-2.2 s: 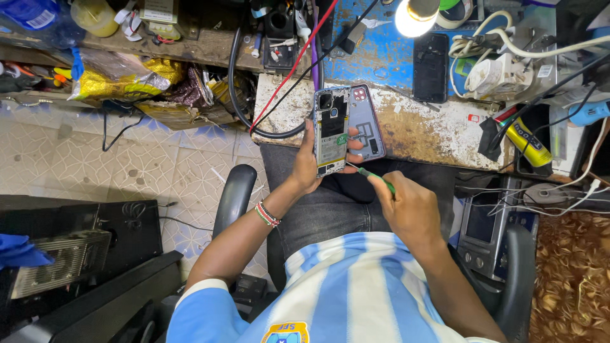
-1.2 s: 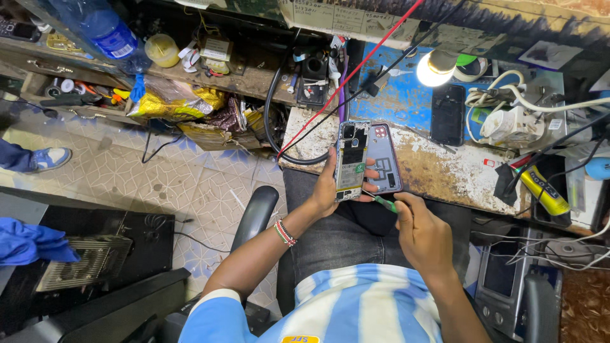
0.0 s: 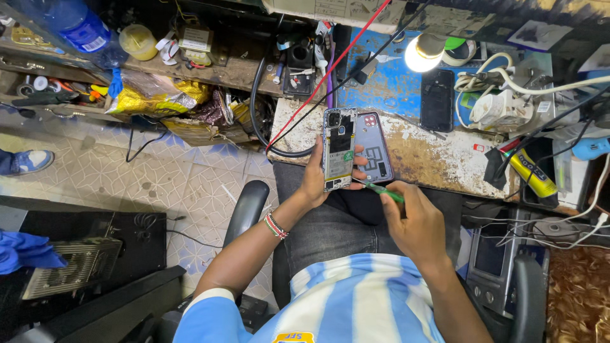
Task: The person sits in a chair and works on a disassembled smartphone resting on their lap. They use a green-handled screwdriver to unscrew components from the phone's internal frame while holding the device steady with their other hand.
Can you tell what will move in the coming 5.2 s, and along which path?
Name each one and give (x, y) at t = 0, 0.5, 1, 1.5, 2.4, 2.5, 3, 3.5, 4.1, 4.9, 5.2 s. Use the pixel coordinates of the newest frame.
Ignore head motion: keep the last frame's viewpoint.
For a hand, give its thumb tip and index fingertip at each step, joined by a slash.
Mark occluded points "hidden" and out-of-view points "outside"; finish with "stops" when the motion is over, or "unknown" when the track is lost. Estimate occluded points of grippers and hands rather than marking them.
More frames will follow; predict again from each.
opened smartphone with exposed internals: (338, 149) (337, 148) (337, 147) (339, 146) (344, 152) (349, 156) (348, 154) (341, 151) stops
green-handled screwdriver: (379, 190) (382, 190) (383, 190) (389, 189) (404, 180) (402, 181) (392, 197) (375, 203) (366, 203) stops
left hand: (318, 137)/(362, 149) (317, 137)/(363, 148) (316, 137)/(362, 146) (324, 139)/(362, 147) (359, 168)/(371, 153) (362, 173)/(375, 157) (360, 169)/(372, 154) (353, 162)/(366, 146) (335, 145)/(364, 144) (335, 146)/(363, 145) (330, 143)/(360, 143)
right hand: (386, 196)/(388, 188) (391, 198)/(396, 187) (391, 195)/(391, 190) (397, 193)/(395, 188) (412, 185)/(411, 180) (409, 184)/(408, 180) (403, 201)/(401, 196) (385, 207)/(381, 204) (378, 204)/(381, 211) (364, 207)/(367, 207) (376, 202)/(373, 195)

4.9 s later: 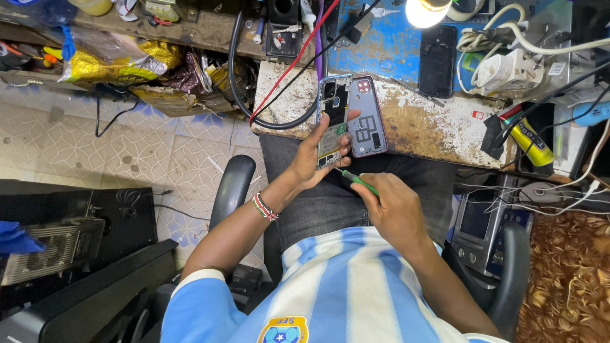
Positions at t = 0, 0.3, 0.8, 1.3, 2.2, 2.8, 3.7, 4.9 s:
green-handled screwdriver: (356, 180) (358, 178) (360, 176) (361, 177) (361, 177) (391, 152) (353, 180) (349, 181)
left hand: (324, 117)/(356, 115) (319, 113)/(352, 112) (305, 109)/(353, 110) (303, 107)/(351, 109) (303, 106)/(351, 111) (320, 112)/(367, 128) (313, 108)/(361, 121) (305, 107)/(349, 119)
right hand: (357, 184)/(360, 183) (370, 179)/(366, 171) (366, 181)/(366, 174) (369, 181)/(369, 169) (369, 182)/(369, 173) (400, 160)/(398, 152) (362, 185)/(358, 180) (358, 188)/(356, 179)

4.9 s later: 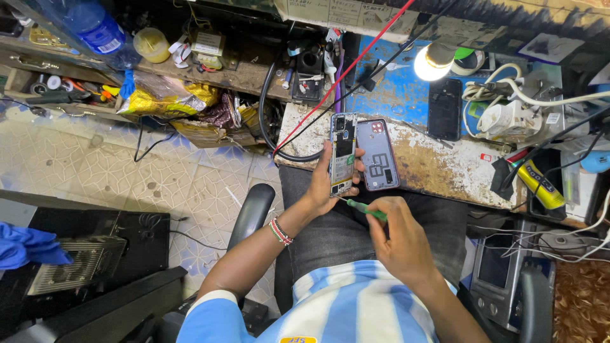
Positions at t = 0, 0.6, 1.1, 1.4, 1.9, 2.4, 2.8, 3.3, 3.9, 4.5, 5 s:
opened smartphone with exposed internals: (342, 153) (341, 151) (341, 151) (342, 151) (336, 148) (339, 150) (347, 151) (337, 148) (332, 143) stops
green-handled screwdriver: (363, 208) (363, 206) (361, 207) (376, 195) (340, 203) (340, 207) (341, 201) (389, 173) (392, 172) (381, 193) (381, 194)
left hand: (326, 141)/(364, 153) (324, 142)/(363, 151) (322, 142)/(364, 150) (322, 141)/(365, 150) (318, 144)/(357, 144) (323, 145)/(357, 144) (330, 148)/(365, 150) (320, 137)/(359, 144) (308, 133)/(359, 137) stops
right hand: (372, 215)/(370, 207) (370, 210)/(370, 202) (369, 211)/(368, 204) (385, 202)/(379, 191) (332, 196)/(337, 191) (334, 198)/(338, 195) (338, 203)/(341, 200) (387, 172)/(391, 168) (398, 182)/(404, 170) (389, 197)/(389, 191) (386, 196)/(388, 195)

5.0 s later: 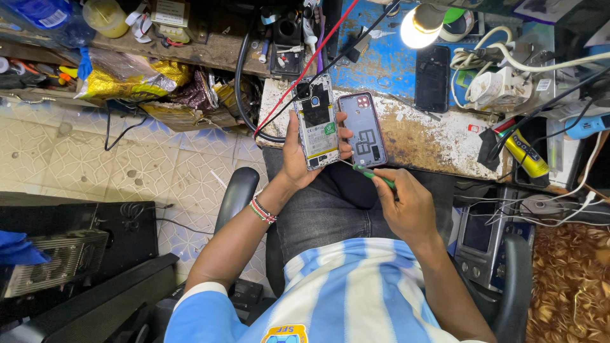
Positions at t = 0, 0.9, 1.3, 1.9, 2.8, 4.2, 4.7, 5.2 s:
opened smartphone with exposed internals: (316, 123) (317, 125) (315, 126) (313, 123) (330, 130) (325, 127) stops
green-handled screwdriver: (369, 174) (362, 175) (364, 173) (361, 169) (391, 155) (366, 185) stops
left hand: (290, 115)/(345, 114) (293, 118)/(343, 118) (290, 117)/(342, 116) (290, 117)/(340, 116) (307, 117)/(357, 127) (298, 117)/(354, 120) stops
right hand: (374, 177)/(376, 174) (369, 180)/(368, 174) (374, 176)/(375, 168) (375, 173)/(374, 167) (399, 159)/(399, 155) (370, 189)/(371, 182) (365, 193)/(367, 183) (366, 194)/(368, 183)

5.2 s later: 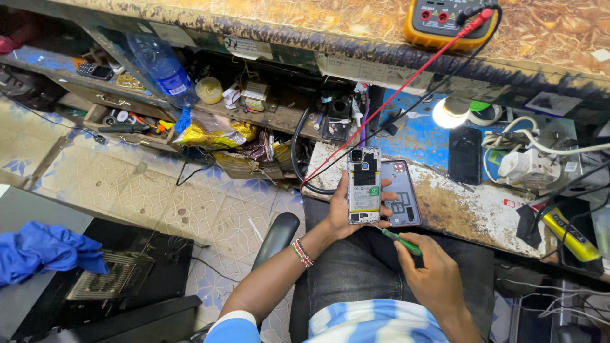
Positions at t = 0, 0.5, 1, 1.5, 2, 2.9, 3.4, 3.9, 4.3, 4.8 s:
right hand: (400, 248)/(402, 238) (399, 247)/(401, 250) (394, 249)/(397, 234) (395, 251)/(396, 234) (401, 241)/(399, 230) (400, 239)/(398, 230) (390, 238)/(404, 251) (387, 243)/(393, 235) (391, 241)/(400, 252) (385, 242)/(397, 250)

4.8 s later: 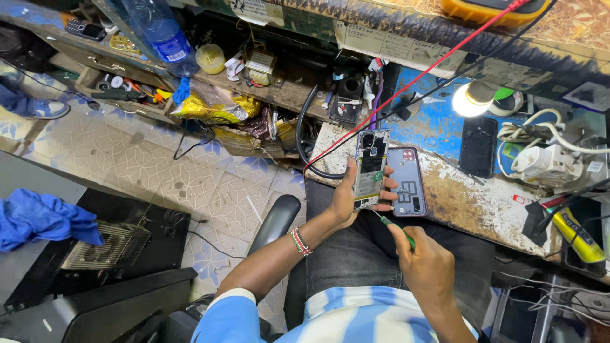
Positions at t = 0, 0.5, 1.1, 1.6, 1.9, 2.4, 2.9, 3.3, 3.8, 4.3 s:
opened smartphone with exposed internals: (370, 169) (369, 168) (368, 168) (363, 177) (362, 180) (362, 178) (361, 177) (362, 178) (364, 178) (360, 174)
green-handled screwdriver: (393, 227) (392, 227) (393, 225) (387, 235) (373, 233) (371, 229) (372, 228) (369, 223) (390, 233) (386, 230)
left hand: (349, 160)/(392, 171) (348, 160)/(391, 171) (350, 157)/(392, 170) (355, 156)/(374, 184) (364, 161)/(374, 187) (364, 159)/(370, 184) (363, 159)/(372, 179) (363, 165)/(372, 183) (363, 165)/(373, 183) (354, 164)/(370, 180)
right hand: (392, 232)/(403, 240) (387, 233)/(401, 233) (392, 232)/(402, 229) (395, 243)/(386, 229) (381, 240)/(365, 235) (375, 236)/(365, 235) (376, 237)/(373, 226) (384, 234)/(375, 220) (394, 235)/(399, 221) (391, 236)/(393, 225)

